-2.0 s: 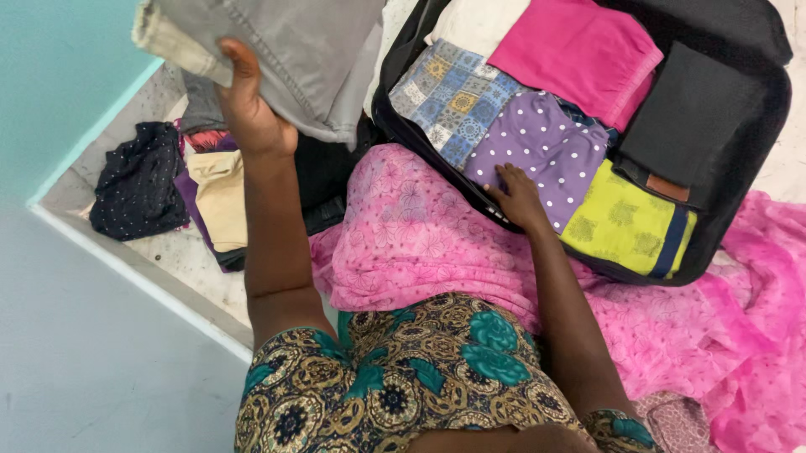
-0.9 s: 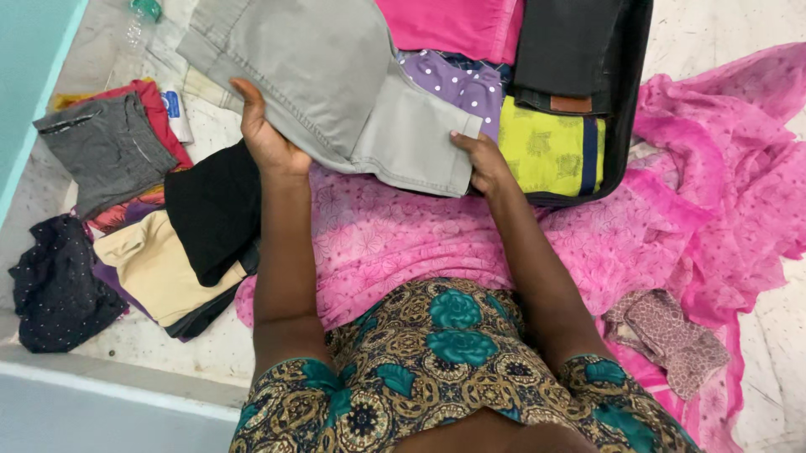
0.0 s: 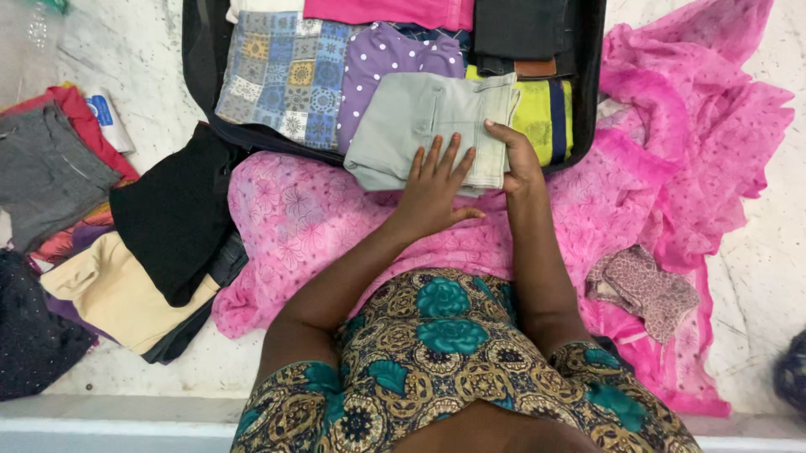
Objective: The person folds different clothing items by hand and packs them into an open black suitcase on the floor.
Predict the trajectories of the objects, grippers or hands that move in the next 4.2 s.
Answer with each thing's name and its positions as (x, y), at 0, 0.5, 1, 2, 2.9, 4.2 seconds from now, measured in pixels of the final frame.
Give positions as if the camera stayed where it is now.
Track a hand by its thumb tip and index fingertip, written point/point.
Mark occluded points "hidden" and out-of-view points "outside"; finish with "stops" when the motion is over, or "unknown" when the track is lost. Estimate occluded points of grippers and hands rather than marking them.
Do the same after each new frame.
light grey trousers: (428, 130) (438, 158) (402, 173) outside outside outside
left hand: (482, 218)/(472, 150) (374, 165)/(362, 139) (330, 193)/(342, 174) outside (469, 4)/outside (441, 58)/(432, 32)
right hand: (497, 121)/(482, 114) (498, 184)/(488, 143) (464, 158)/(453, 139) (442, 165)/(453, 141) (439, 148)/(451, 126) (429, 150)/(441, 128)

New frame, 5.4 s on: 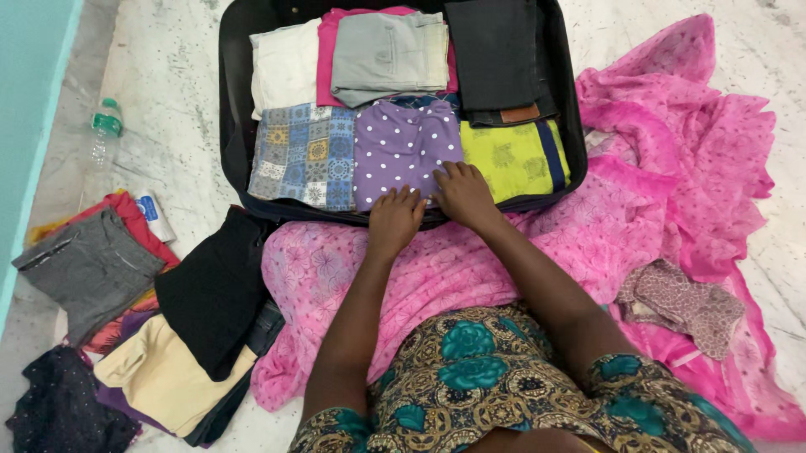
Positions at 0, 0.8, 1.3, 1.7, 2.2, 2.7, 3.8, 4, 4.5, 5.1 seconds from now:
black trousers: (212, 292) (212, 292) (212, 292) (212, 292) (220, 270) (183, 262) (216, 257) (220, 257) (193, 250) (264, 148)
left hand: (424, 203)/(416, 190) (316, 192)/(305, 178) (244, 268)/(215, 269) (286, 285)/(257, 262) (272, 268)/(251, 248) (179, 281)/(187, 273) (210, 287)/(175, 306) (201, 288)/(207, 294) (197, 264)/(176, 258) (251, 199)/(225, 158)
right hand: (434, 197)/(438, 171) (410, 198)/(409, 178) (414, 182)/(413, 160) (414, 180)/(415, 157) (415, 180)/(416, 158) (410, 180)/(411, 159) (405, 182)/(407, 162) (408, 184)/(410, 166) (407, 190)/(409, 170) (403, 185)/(408, 170)

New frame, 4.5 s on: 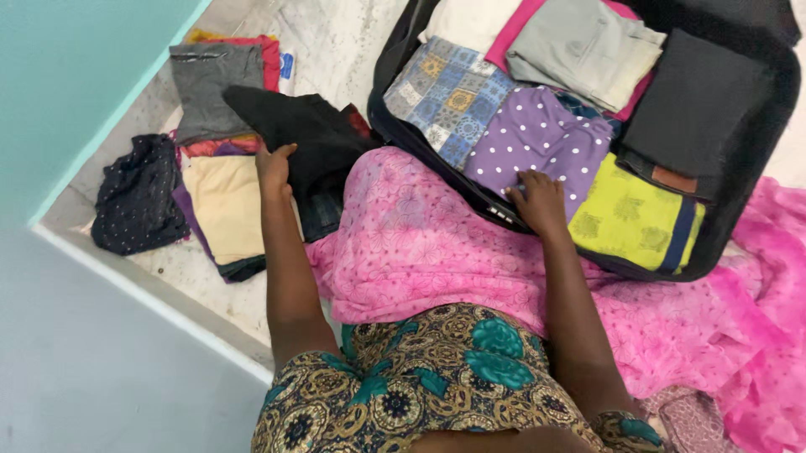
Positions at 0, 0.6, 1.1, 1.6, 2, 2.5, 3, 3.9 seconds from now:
black trousers: (305, 132) (492, 74) (563, 166) (569, 193) (581, 191) (569, 197) (565, 185) (590, 126)
left hand: (295, 146)/(280, 131) (407, 115)/(406, 66) (476, 153)/(488, 137) (516, 199)/(512, 160) (574, 280)/(558, 173) (494, 205)/(509, 137) (469, 184)/(500, 143) (442, 94)/(454, 75)
right hand: (508, 191)/(521, 174) (509, 184)/(520, 174) (587, 187)/(564, 173) (582, 192)/(556, 175) (599, 232)/(565, 193) (596, 204)/(567, 189) (626, 192)/(592, 165) (777, 92)/(730, 62)

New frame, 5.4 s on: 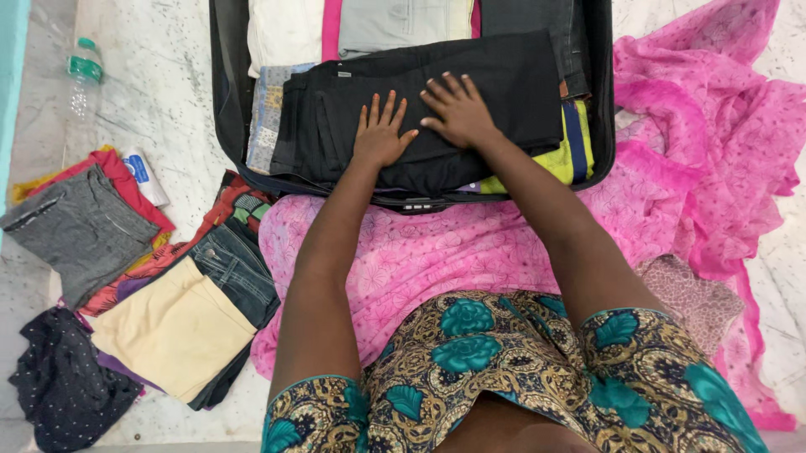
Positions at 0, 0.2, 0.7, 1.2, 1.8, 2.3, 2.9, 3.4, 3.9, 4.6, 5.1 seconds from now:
left hand: (417, 132)/(404, 99) (418, 131)/(402, 99) (417, 129)/(399, 98) (411, 132)/(395, 100) (411, 128)/(394, 97) (369, 141)/(343, 107) (358, 144)/(327, 109) (485, 125)/(478, 82) (374, 115)/(341, 81) (456, 136)/(436, 100) (456, 170)/(445, 122)
right hand: (424, 123)/(424, 92) (458, 101)/(474, 64) (510, 87)/(548, 59) (413, 167)/(415, 123) (473, 154)/(489, 95) stops

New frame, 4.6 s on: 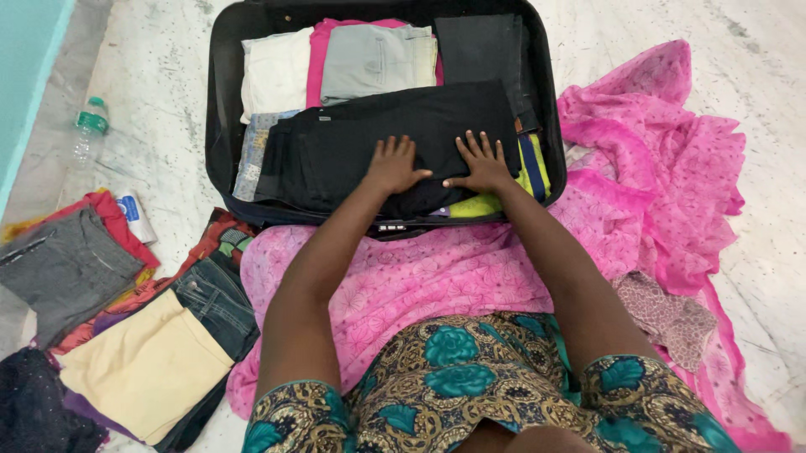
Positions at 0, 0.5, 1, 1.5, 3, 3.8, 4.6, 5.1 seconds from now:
left hand: (427, 173)/(409, 140) (427, 204)/(417, 160) (338, 205)/(318, 162) (387, 202)/(373, 160) (410, 176)/(389, 141) (406, 176)/(385, 140) (396, 171)/(383, 143) (397, 171)/(383, 143)
right hand: (446, 187)/(459, 139) (446, 186)/(461, 138) (443, 186)/(459, 140) (444, 189)/(459, 141) (416, 142)/(426, 109) (426, 163)/(449, 137) (424, 173)/(433, 139) (443, 155)/(457, 129)

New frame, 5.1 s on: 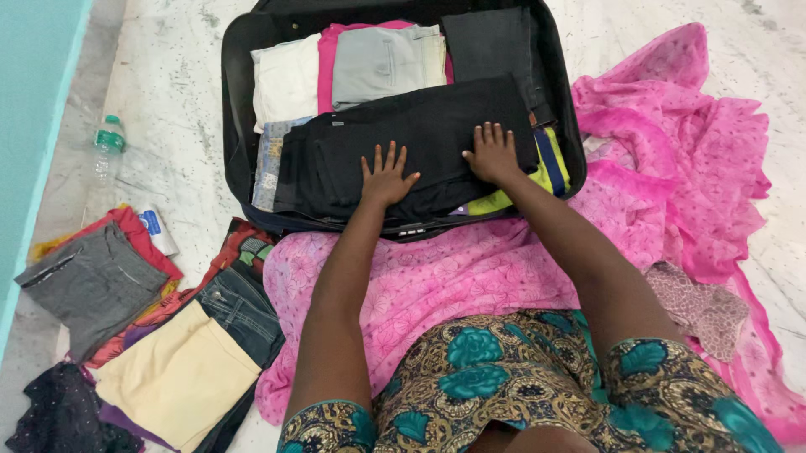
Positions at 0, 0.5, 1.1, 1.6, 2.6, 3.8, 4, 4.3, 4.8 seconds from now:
left hand: (418, 174)/(403, 147) (415, 176)/(400, 149) (413, 175)/(399, 147) (413, 175)/(398, 147) (411, 175)/(396, 148) (339, 197)/(304, 164) (338, 194)/(306, 164) (383, 151)/(370, 126) (423, 156)/(398, 123)
right hand: (464, 154)/(477, 126) (413, 171)/(411, 136) (471, 128)/(497, 96) (476, 156)/(500, 127) (421, 195)/(421, 149) (455, 196)/(468, 147) unknown

